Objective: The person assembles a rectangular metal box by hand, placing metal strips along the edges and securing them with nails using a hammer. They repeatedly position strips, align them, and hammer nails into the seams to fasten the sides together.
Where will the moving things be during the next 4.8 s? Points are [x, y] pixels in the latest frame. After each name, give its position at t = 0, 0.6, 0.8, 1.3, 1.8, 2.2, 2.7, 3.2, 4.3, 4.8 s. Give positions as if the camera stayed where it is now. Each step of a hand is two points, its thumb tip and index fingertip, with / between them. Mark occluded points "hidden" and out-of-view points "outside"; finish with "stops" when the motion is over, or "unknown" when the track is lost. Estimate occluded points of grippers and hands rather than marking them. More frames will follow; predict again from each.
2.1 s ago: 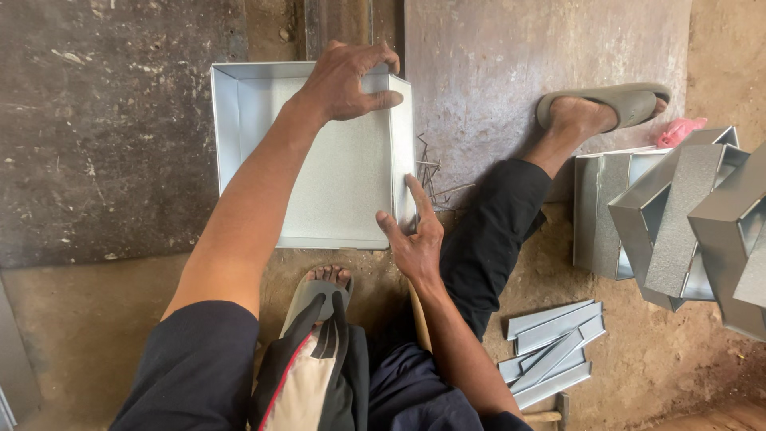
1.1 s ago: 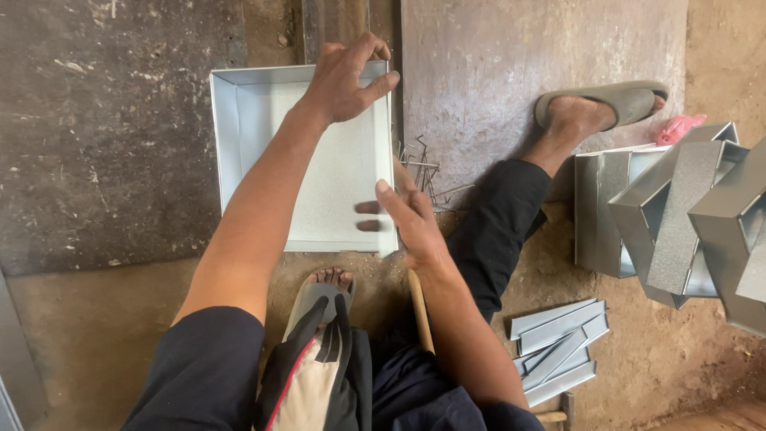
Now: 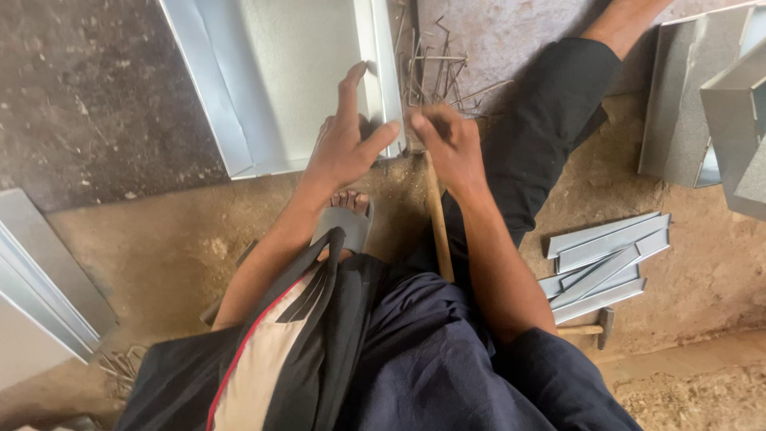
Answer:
open sheet-metal box: [293, 66] [288, 81] [287, 75] [286, 83] [286, 87] [284, 83] [284, 84] [284, 92] [274, 86] [276, 70]
wooden-handled hammer: [437, 213] [437, 213] [437, 213] [459, 192] [459, 195] [456, 195] [442, 226] stops
left hand: [394, 130]/[356, 66] [395, 124]/[360, 61] [391, 122]/[358, 59] [388, 120]/[355, 58] [390, 122]/[357, 58] [394, 114]/[362, 49] [390, 117]/[359, 54] [395, 121]/[355, 60] [396, 120]/[355, 60] [366, 130]/[379, 115]
right hand: [415, 119]/[410, 114] [398, 159]/[402, 154] [402, 154]/[407, 153] [449, 219]/[463, 181] [447, 229]/[471, 184] [442, 229]/[467, 186] [423, 169]/[438, 141] [395, 162]/[400, 158] [396, 159]/[399, 140] [387, 147]/[395, 140]

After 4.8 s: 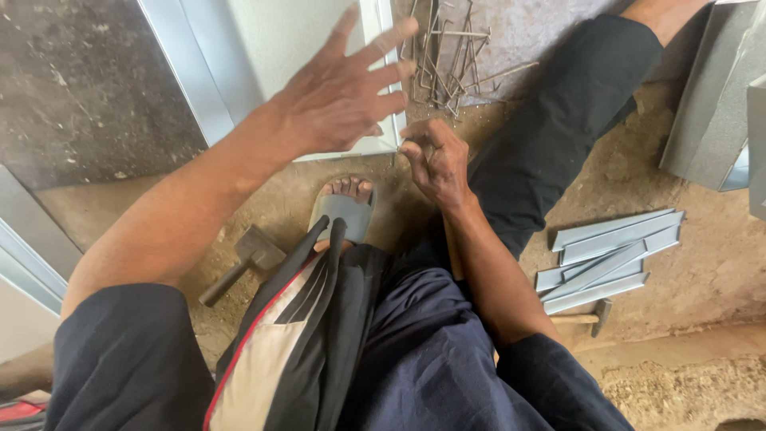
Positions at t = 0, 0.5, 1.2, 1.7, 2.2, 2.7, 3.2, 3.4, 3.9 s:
open sheet-metal box: [281, 57] [281, 52] [283, 46] [319, 28] [314, 30] [314, 28] [299, 34] [300, 25] [296, 21]
wooden-handled hammer: [452, 245] [452, 245] [452, 245] [457, 189] [519, 41] outside outside outside [467, 116]
left hand: [377, 122]/[393, 106] [387, 104]/[383, 110] [400, 108]/[389, 119] [404, 43]/outside outside outside outside outside outside
right hand: [399, 141]/[408, 135] [394, 137]/[413, 105] [401, 141]/[405, 121] [433, 181]/[456, 143] [461, 61]/[482, 33] outside outside outside [436, 119]/[423, 119]

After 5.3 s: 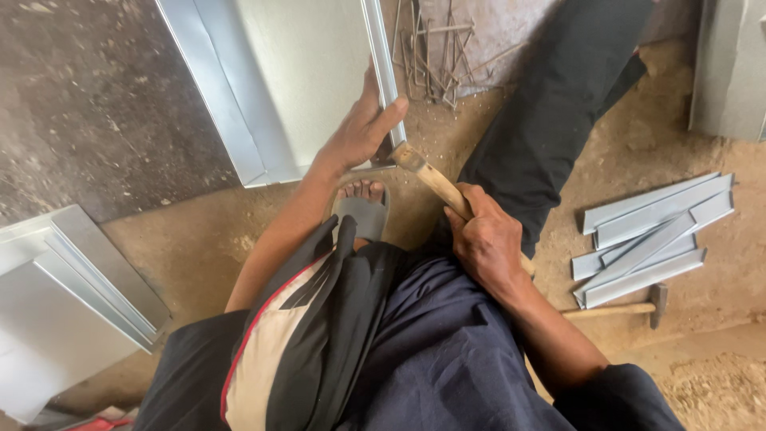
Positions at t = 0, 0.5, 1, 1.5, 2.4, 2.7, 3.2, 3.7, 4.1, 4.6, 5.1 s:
wooden-handled hammer: [445, 192] [456, 188] [466, 243] [466, 243] [496, 156] [479, 154] [499, 131] [446, 24] [536, 3] [483, 147] [449, 189]
dark iron block mallet: hidden [262, 286] [276, 251] [289, 138] [344, 122] [341, 119] [348, 131] outside outside [308, 4] [240, 233]
left hand: [405, 103]/[381, 51] [264, 228]/[252, 213] [279, 258]/[281, 250] [293, 140]/[278, 113] [375, 119]/[386, 66] [377, 119]/[378, 77] [376, 125]/[378, 66] outside outside [340, 1]/outside [233, 211]/[240, 205]
right hand: [449, 208]/[457, 191] [437, 178]/[451, 153] [388, 146]/[399, 98] [388, 147]/[398, 95] [480, 187]/[474, 200] [468, 178]/[474, 205] [474, 158]/[470, 185] [444, 64]/[438, 102] [515, 47]/[491, 70] [467, 168]/[465, 190] [384, 123]/[403, 81]

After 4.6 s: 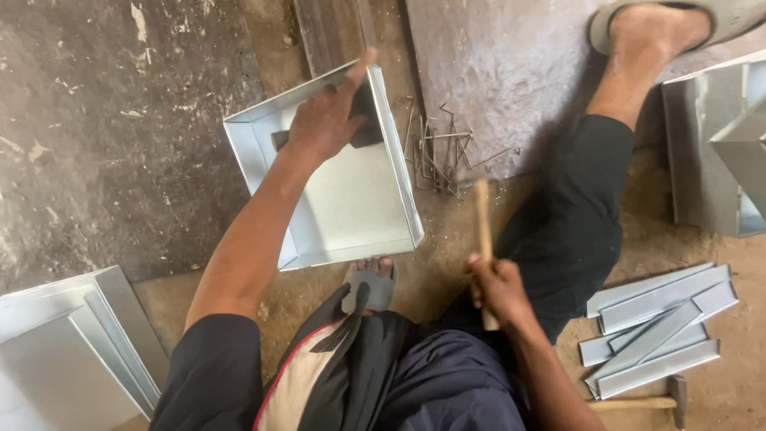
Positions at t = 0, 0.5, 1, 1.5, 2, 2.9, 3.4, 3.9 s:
open sheet-metal box: [327, 171] [323, 170] [337, 139] outside outside hidden hidden hidden
wooden-handled hammer: [485, 237] [451, 274] stops
dark iron block mallet: [341, 123] [261, 301] hidden hidden hidden [284, 313] stops
left hand: [367, 120]/[363, 52] [256, 283]/[262, 277] [293, 294]/[295, 297] [376, 257]/[382, 243] [364, 252]/[367, 235] [85, 351]/[78, 358] [60, 387]/[43, 398] unknown
right hand: [472, 254]/[470, 274] [397, 214]/[415, 179] [447, 210]/[454, 185] outside outside [475, 220]/[471, 219] [489, 231]/[484, 229] [453, 237]/[466, 229]

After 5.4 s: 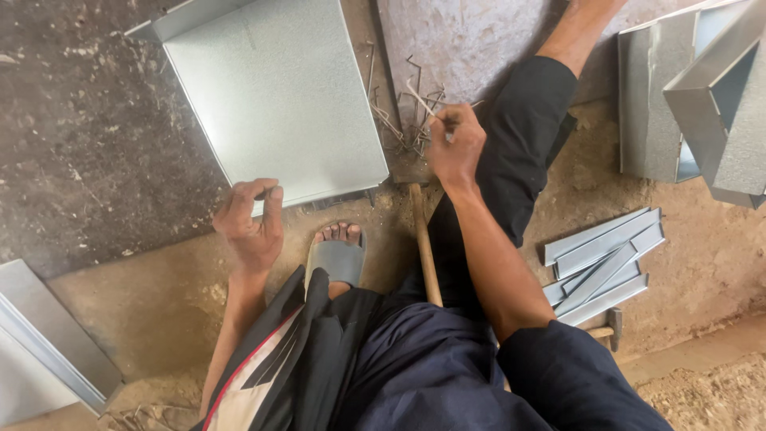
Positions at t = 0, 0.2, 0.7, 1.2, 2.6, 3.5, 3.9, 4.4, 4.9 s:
bent wire pin: [423, 103] [413, 130] [406, 188] [419, 204] outside outside outside outside hidden
left hand: [276, 185]/[270, 180] [312, 172]/[306, 158] [379, 171]/[377, 169] [393, 196]/[386, 211] [338, 39]/[333, 42] [341, 45]/[335, 49] [341, 46]/[331, 47] [342, 43]/[331, 42] [342, 39]/[336, 31]
right hand: [433, 117]/[438, 118] [432, 154]/[434, 154] [430, 218]/[431, 203] [460, 207]/[454, 208] outside outside outside outside [337, 22]/outside

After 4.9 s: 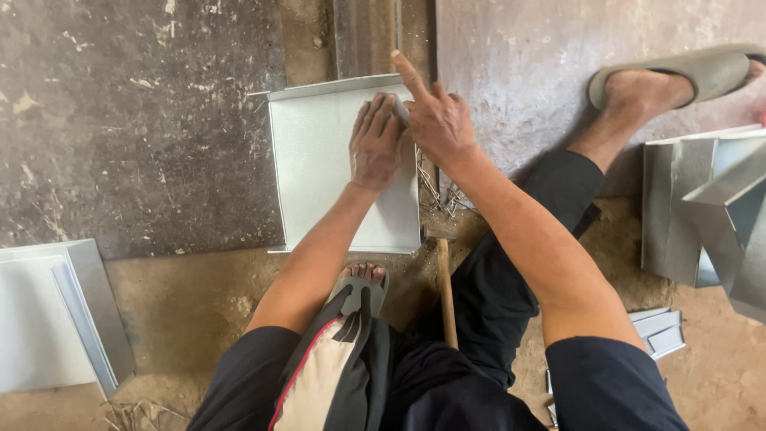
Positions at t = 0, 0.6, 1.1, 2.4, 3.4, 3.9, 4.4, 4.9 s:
bent wire pin: hidden [428, 190] [424, 235] [419, 241] hidden hidden hidden hidden
folded metal strip: [612, 370] [612, 370] [612, 370] [612, 370] [612, 370] [598, 381] [632, 425] [430, 242]
left hand: [409, 118]/[406, 112] [422, 164]/[436, 164] [431, 231]/[437, 222] [386, 244]/[388, 241] [389, 259]/[391, 242] [370, 232]/[373, 220] [369, 219]/[372, 214] [463, 216]/[451, 147]
right hand: [408, 106]/[398, 72] [439, 204]/[427, 198] [432, 237]/[430, 230] [428, 239]/[434, 231] [591, 347]/[616, 388] [584, 361]/[590, 377] [617, 410]/[619, 417] [448, 273]/[452, 270]

